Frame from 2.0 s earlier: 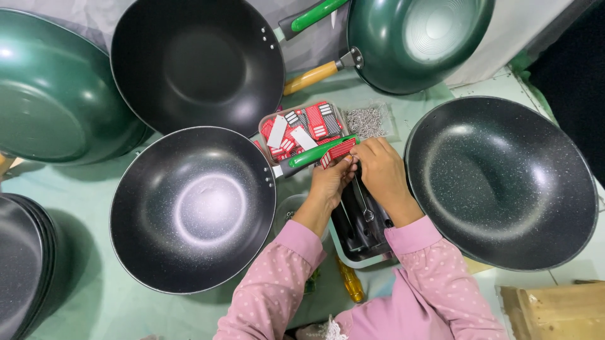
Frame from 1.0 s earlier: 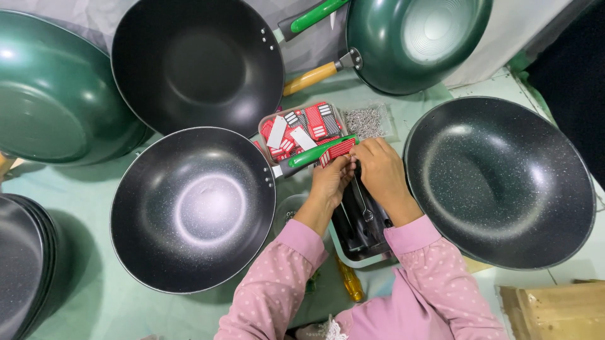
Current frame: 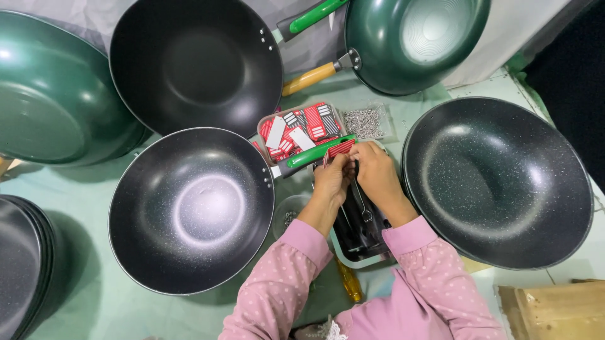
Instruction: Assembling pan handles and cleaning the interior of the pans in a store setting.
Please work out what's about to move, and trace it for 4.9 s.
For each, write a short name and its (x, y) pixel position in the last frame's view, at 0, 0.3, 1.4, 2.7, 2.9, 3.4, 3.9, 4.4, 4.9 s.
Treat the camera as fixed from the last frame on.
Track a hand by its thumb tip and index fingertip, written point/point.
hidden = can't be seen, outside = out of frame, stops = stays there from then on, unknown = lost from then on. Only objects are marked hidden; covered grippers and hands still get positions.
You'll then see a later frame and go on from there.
speckled black wok with green handle: (191, 211) (191, 211) (191, 211) (191, 211) (191, 211) (191, 211) (203, 198) (200, 200) (197, 200)
red striped hang tag: (339, 150) (339, 151) (311, 197) hidden hidden hidden hidden hidden hidden
green and yellow patterned cloth: (310, 282) (310, 282) (310, 282) (253, 283) (244, 298) (165, 248) (203, 216) (199, 185) (159, 209)
left hand: (353, 155)/(349, 157) (352, 156)/(349, 157) (251, 217)/(256, 200) (177, 274)/(187, 255) (168, 272)/(177, 252) (151, 272)/(157, 247) (212, 233)/(187, 200) (220, 203)/(218, 181) (183, 212)/(179, 201)
right hand: (358, 152)/(351, 154) (360, 151)/(353, 153) (334, 171)/(329, 167) (257, 278)/(256, 276) (235, 305)/(229, 287) (252, 199)/(244, 178) (297, 175)/(284, 157) (295, 179)/(283, 163) (296, 180)/(280, 164)

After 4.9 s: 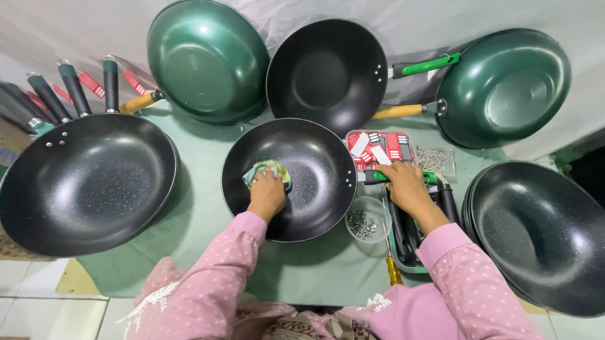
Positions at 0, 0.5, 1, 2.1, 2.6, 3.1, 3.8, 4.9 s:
green and yellow patterned cloth: (267, 176) (318, 218) (312, 169) (334, 209) (305, 163) (267, 203) (315, 170) (327, 207)
left hand: (280, 185)/(277, 175) (319, 230)/(322, 218) (311, 188)/(321, 168) (324, 230)/(342, 207) (308, 180)/(316, 160) (276, 210)/(270, 199) (318, 192)/(325, 173) (336, 225)/(336, 212)
right hand: (386, 185)/(377, 169) (390, 189)/(376, 174) (393, 189)/(376, 173) stops

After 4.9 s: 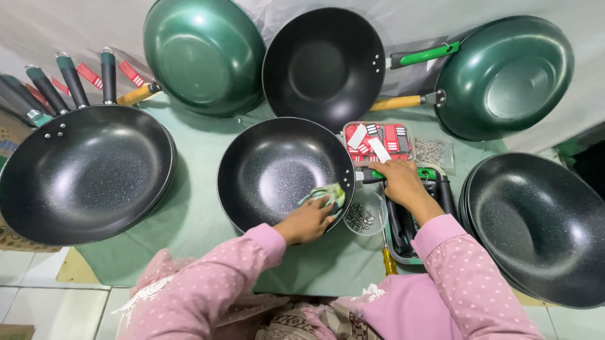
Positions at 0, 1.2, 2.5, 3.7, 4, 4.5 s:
green and yellow patterned cloth: (325, 198) (244, 136) (316, 195) (275, 210) (334, 206) (348, 154)
left hand: (333, 217)/(334, 204) (242, 148)/(243, 131) (315, 214)/(327, 198) (283, 222)/(277, 219) (336, 223)/(339, 212) (359, 170)/(360, 156)
right hand: (396, 181)/(370, 168) (393, 183)/(370, 168) (388, 183)/(367, 169) (380, 187)/(378, 172) (380, 186)/(378, 171) (382, 183)/(380, 166)

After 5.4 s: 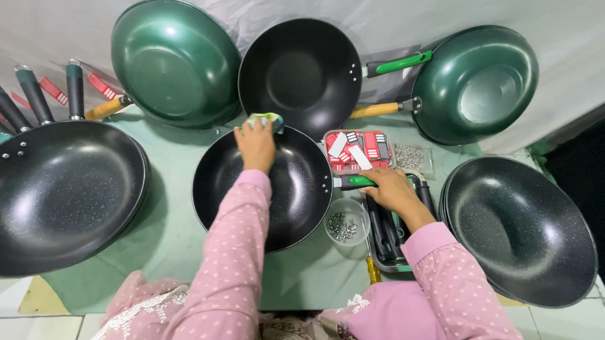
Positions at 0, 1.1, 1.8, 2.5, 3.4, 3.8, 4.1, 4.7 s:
green and yellow patterned cloth: (265, 124) (247, 226) (282, 173) (250, 217) (325, 149) (287, 127) (250, 128) (211, 161)
left hand: (268, 131)/(270, 122) (237, 224)/(238, 222) (286, 179)/(288, 175) (254, 225)/(250, 225) (326, 160)/(330, 152) (291, 137)/(291, 126) (250, 131)/(254, 124) (205, 166)/(206, 159)

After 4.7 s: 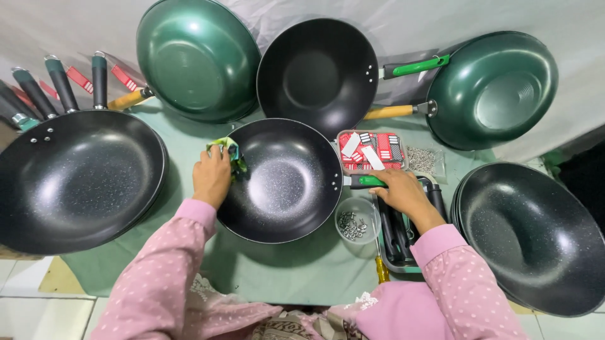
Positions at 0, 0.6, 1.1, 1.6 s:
green and yellow patterned cloth: (228, 154) (254, 219) (320, 201) (340, 175)
left hand: (222, 159)/(223, 152) (243, 212)/(242, 213) (330, 208)/(324, 203) (344, 193)/(343, 178)
right hand: (372, 191)/(368, 174) (392, 195)/(391, 181) (399, 195)/(399, 182) (404, 195)/(403, 182)

